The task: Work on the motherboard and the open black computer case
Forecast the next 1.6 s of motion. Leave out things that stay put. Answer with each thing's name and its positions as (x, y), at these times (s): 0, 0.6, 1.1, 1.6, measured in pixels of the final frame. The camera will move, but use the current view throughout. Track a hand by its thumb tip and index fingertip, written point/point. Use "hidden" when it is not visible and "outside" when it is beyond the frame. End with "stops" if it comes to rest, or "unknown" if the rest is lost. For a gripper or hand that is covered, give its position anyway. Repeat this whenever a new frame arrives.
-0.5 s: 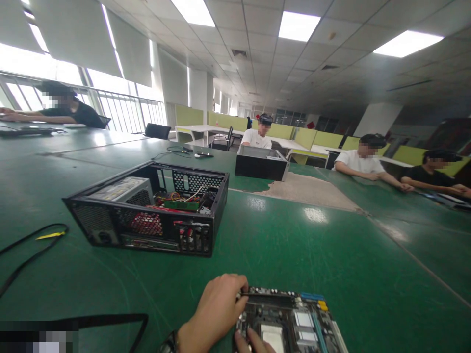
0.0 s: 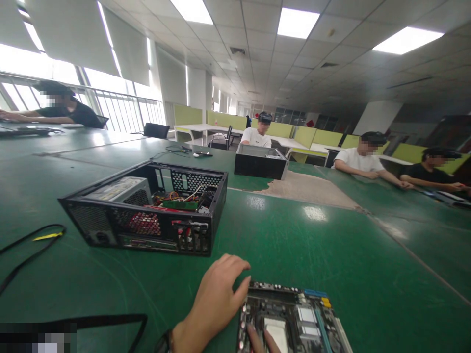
loose motherboard: (330, 294) (368, 265) (351, 268) (351, 268)
open black computer case: (152, 208) (153, 207) (255, 287) (276, 290)
left hand: (247, 278)/(251, 274) (217, 216)/(207, 223) (353, 344)/(348, 346) (260, 293)/(259, 287)

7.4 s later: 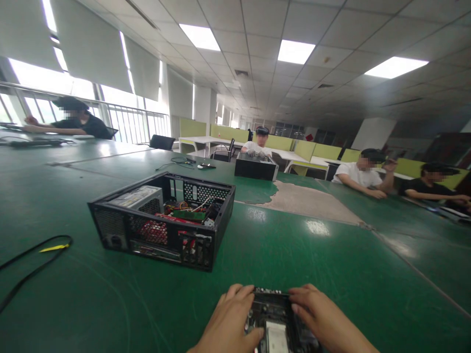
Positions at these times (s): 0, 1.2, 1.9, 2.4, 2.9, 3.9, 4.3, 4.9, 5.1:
left hand: (257, 336)/(262, 300) (256, 335)/(260, 296) (255, 335)/(259, 299) (251, 335)/(256, 303) (250, 342)/(254, 290) stops
right hand: (295, 306)/(288, 310) (310, 303)/(294, 294) (314, 310)/(294, 298) (316, 310)/(294, 297) (313, 312)/(290, 299) (303, 304)/(294, 297) (304, 300)/(297, 300) stops

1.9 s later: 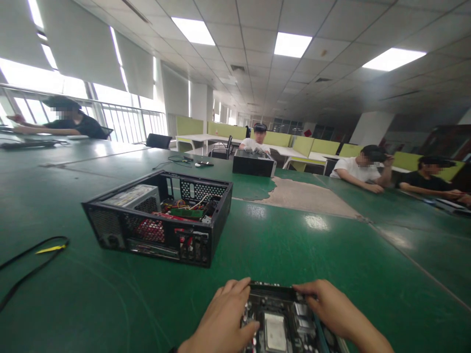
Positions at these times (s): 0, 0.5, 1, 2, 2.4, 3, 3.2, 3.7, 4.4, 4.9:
left hand: (252, 328)/(257, 292) (248, 327)/(254, 296) (248, 334)/(251, 285) stops
right hand: (311, 301)/(291, 291) (312, 302)/(292, 289) (310, 303)/(287, 292) (300, 296)/(292, 290) (301, 292)/(294, 293) stops

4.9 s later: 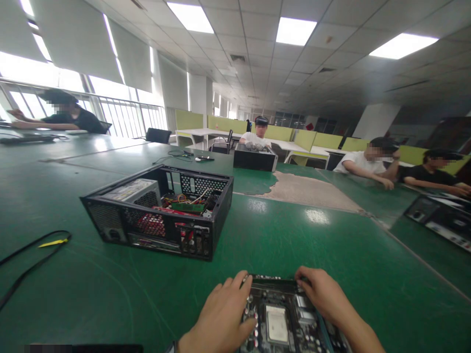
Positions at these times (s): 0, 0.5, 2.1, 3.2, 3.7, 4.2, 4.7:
loose motherboard: (288, 319) (288, 318) hidden (364, 260) (384, 264) stops
open black computer case: (165, 212) (165, 212) (165, 212) (163, 210) (256, 286) (272, 296) (272, 296)
left hand: (248, 322)/(253, 279) (249, 321)/(252, 280) (241, 282)/(242, 265) (217, 223)/(215, 227) outside unknown

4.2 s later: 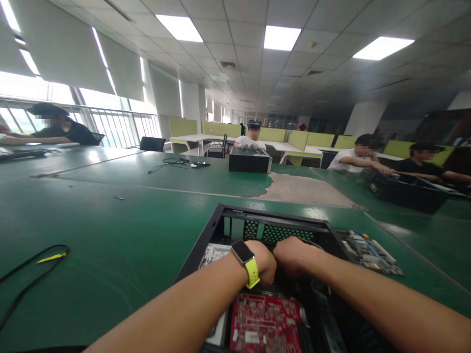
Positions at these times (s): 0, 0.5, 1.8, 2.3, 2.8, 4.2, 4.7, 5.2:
right hand: (294, 278)/(283, 268) (292, 284)/(284, 270) (291, 286)/(283, 271) (292, 286)/(283, 269) (292, 289)/(283, 269) (294, 289)/(283, 271) stops

